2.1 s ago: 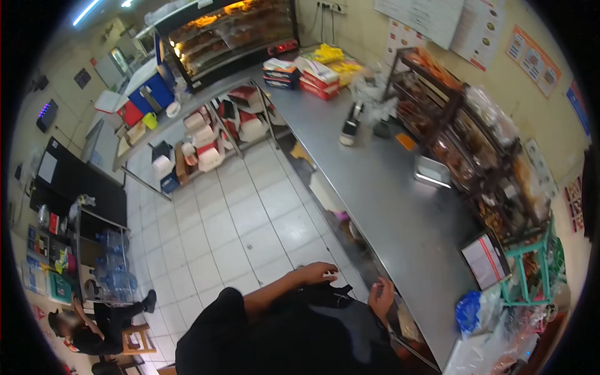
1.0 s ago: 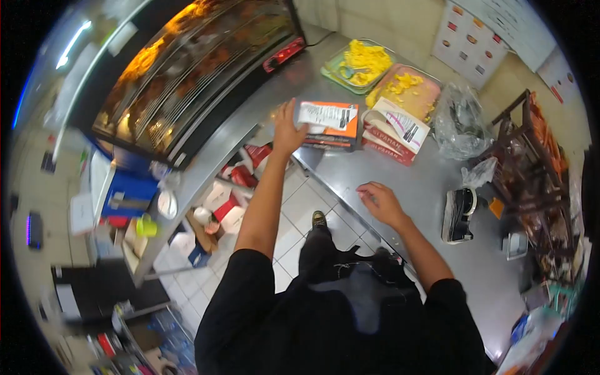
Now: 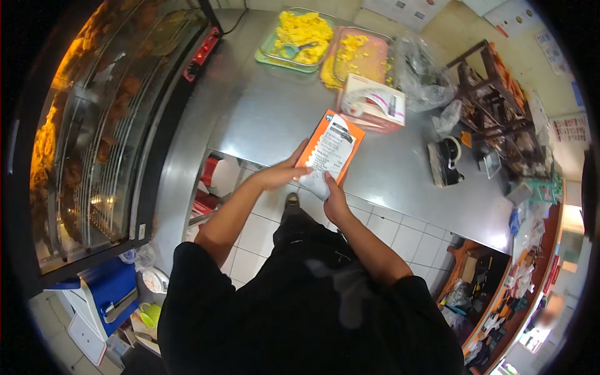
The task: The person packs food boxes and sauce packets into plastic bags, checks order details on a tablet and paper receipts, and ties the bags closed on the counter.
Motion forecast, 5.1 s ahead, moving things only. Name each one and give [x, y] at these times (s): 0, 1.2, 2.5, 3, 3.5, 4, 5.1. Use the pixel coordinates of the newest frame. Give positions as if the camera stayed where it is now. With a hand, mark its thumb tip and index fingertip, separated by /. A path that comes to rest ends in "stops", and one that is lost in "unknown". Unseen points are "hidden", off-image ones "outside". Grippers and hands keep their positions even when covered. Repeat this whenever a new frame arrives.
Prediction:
orange and navy food box with receipt: [330, 151] [500, 209] stops
large clear plastic bag: hidden hidden [528, 260] [517, 260] [521, 247] [524, 254] [483, 289]
left hand: [314, 173]/[307, 143] [498, 212]/[493, 201] [533, 251]/[529, 251] [515, 259]/[511, 259] [522, 246]/[520, 250] [523, 253]/[521, 257] [470, 298]/[474, 297]
right hand: [326, 176]/[332, 165] [501, 227]/[495, 221] [535, 256]/[533, 253] [525, 259]/[522, 260] [530, 249]/[529, 245] [526, 262]/[525, 258] [494, 280]/[494, 278]

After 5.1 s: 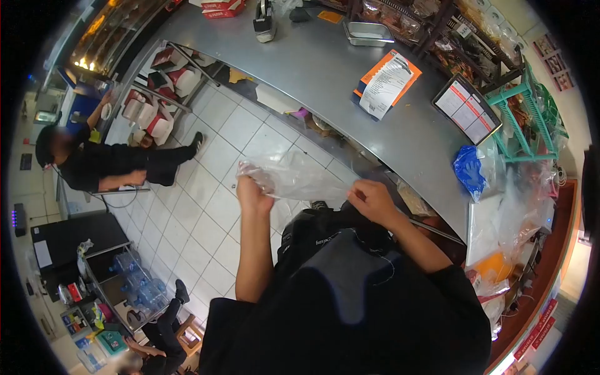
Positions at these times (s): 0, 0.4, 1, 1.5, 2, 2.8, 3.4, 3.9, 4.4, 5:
large clear plastic bag: [295, 178] [292, 175] [256, 192] [265, 184] [243, 181] [320, 206] [380, 174] [455, 175] [446, 158] [421, 187]
small translucent plastic bag: [493, 165] [493, 165] [493, 165] [493, 165] [493, 165] [493, 165] [493, 165] [514, 169] [493, 168] [476, 156]
left hand: [243, 161]/[253, 167] [266, 181]/[278, 197] [210, 195]/[224, 203] [232, 169]/[232, 174] [211, 194]/[205, 186] [285, 240]/[280, 242] [358, 174]/[344, 167] [479, 176]/[477, 175] [492, 162]/[488, 163] [418, 174]/[393, 152]
right hand: [348, 194]/[354, 193] [316, 157]/[312, 152] [311, 190]/[303, 185] [304, 175]/[305, 153] [290, 153]/[284, 131] [362, 208]/[354, 199] [498, 178]/[500, 177] [511, 184]/[513, 182] [502, 191]/[514, 186] [484, 166]/[481, 157]

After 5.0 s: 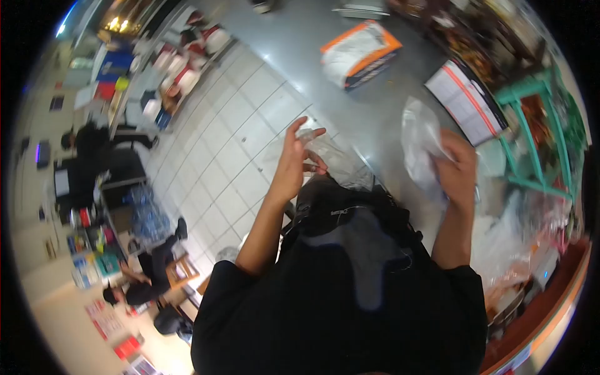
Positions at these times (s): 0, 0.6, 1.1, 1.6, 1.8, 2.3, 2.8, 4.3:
orange and navy food box with receipt: [359, 52] [359, 52] [323, 39] [302, 29] stops
orange and navy katsu food box: [372, 72] [372, 72] [372, 72] [367, 73] [348, 66] [238, 108] [180, 48] [306, 60]
large clear plastic bag: [323, 161] [253, 162] [228, 147] [222, 138] [212, 134] [205, 114] [185, 74] [287, 44]
small translucent plastic bag: [422, 142] [255, 169] [237, 151] [232, 139] [226, 136] [210, 126] [193, 116] [307, 35]
left hand: [300, 143]/[309, 121] [208, 173]/[220, 159] [229, 159]/[224, 150] [222, 147]/[207, 136] [204, 127]/[203, 120] [212, 116]/[203, 105] [191, 161]/[118, 140] [280, 64]/[270, 72]
right hand: [427, 158]/[424, 144] [266, 176]/[256, 165] [349, 42]/[318, 25] [363, 64]/[331, 48] [346, 72]/[310, 52] [231, 127]/[216, 102] [153, 76]/[177, 38] [319, 39]/[289, 35]

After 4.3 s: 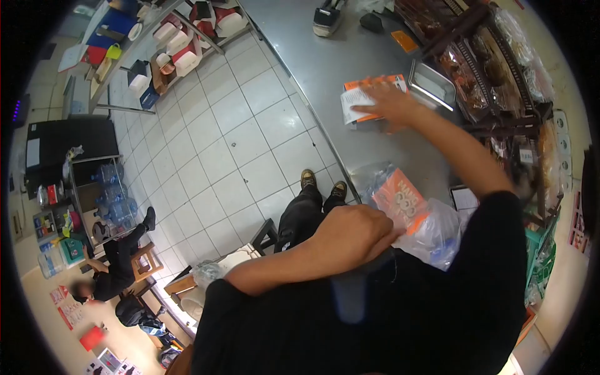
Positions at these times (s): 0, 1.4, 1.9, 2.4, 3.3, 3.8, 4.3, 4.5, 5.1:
orange and navy food box with receipt: [374, 99] [408, 202] [453, 264] [432, 222] [445, 223] [488, 223] [448, 204] [438, 190] [377, 175]
orange and navy katsu food box: [397, 198] [447, 250] [426, 239] [412, 232] [442, 233] [462, 234] [405, 220] [403, 205] [371, 197]
large clear plastic bag: [408, 211] [426, 220] [463, 271] [436, 227] [446, 231] [495, 230] [454, 233] [454, 211] [382, 180]
small translucent plastic bag: [436, 230] hidden hidden hidden [456, 251] hidden hidden hidden hidden
left hand: [396, 238]/[380, 237] [425, 206]/[415, 211] [463, 268]/[473, 258] [467, 226]/[475, 214] [446, 231]/[450, 224] [518, 214]/[528, 202] [533, 258]/[544, 228] [512, 242]/[524, 224] [400, 186]/[412, 170]
right hand: [390, 125]/[361, 105] [389, 215]/[405, 190] [467, 284]/[475, 270] [439, 238]/[452, 225] [432, 251]/[455, 243] [425, 258]/[440, 279] [419, 251]/[428, 191] [376, 239]/[416, 193] [400, 187]/[390, 184]

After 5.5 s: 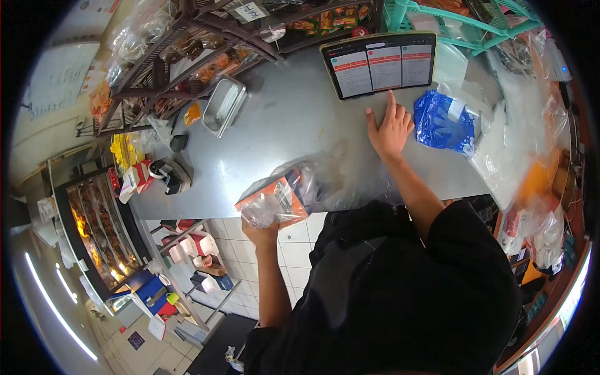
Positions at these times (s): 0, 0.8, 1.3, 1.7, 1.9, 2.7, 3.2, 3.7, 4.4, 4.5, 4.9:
orange and navy food box with receipt: [272, 203] [274, 205] [274, 201] [276, 199] [298, 187] stops
orange and navy katsu food box: [298, 185] [260, 188] [258, 187] hidden hidden hidden hidden hidden hidden hidden hidden
large clear plastic bag: [286, 195] [271, 205] [265, 203] [274, 201] [295, 189] [310, 187] [302, 188] [298, 189] [298, 191] [300, 190] [295, 193]
small translucent plastic bag: hidden [325, 180] [327, 186] [330, 179] [350, 164] [352, 165] [353, 155] stops
thin white zip tie: hidden hidden hidden [227, 110] [238, 121] [281, 161] [309, 188] hidden hidden hidden hidden
left hand: [266, 208]/[254, 198] [275, 221]/[269, 204] [270, 218]/[264, 204] [270, 209]/[267, 194] [296, 197]/[292, 181] [304, 193]/[299, 180] [297, 184]/[305, 182] [301, 186]/[305, 181] [306, 187]/[308, 179] [306, 187]/[308, 178] [297, 194]/[297, 183]
right hand: [370, 112]/[392, 92] [218, 124]/[219, 120] [214, 114]/[215, 114] [234, 117]/[235, 113] [345, 115]/[335, 98] [373, 106]/[362, 87] [320, 172]/[312, 169] [315, 191]/[311, 184] [315, 195]/[313, 189] [316, 193]/[317, 187] [321, 206]/[324, 204]

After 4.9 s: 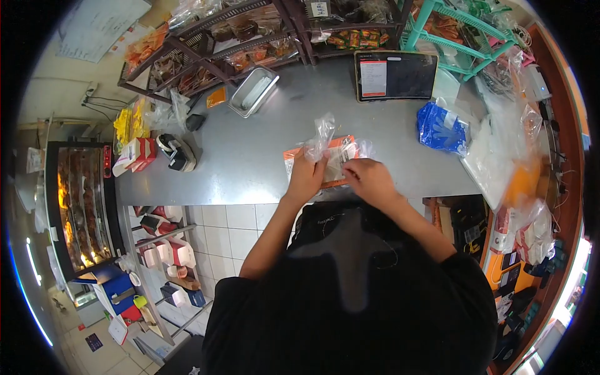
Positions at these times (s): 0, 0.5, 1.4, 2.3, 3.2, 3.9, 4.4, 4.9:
orange and navy food box with receipt: [322, 164] [322, 164] [322, 164] [322, 164] [313, 170] [568, 271] hidden hidden
large clear plastic bag: [324, 157] [326, 158] [311, 165] [311, 166] [312, 168] [566, 274] hidden hidden
left hand: [326, 158]/[326, 150] [321, 174]/[319, 166] [304, 168]/[310, 162] [305, 173]/[312, 168] [272, 175]/[278, 161] [534, 267]/[537, 242] [489, 242]/[490, 233] [376, 252]/[374, 235]
right hand: [347, 170]/[350, 169] [327, 174]/[331, 173] [321, 164]/[320, 169] [318, 164]/[317, 163] [353, 164]/[362, 149] [555, 309]/[561, 287] unknown

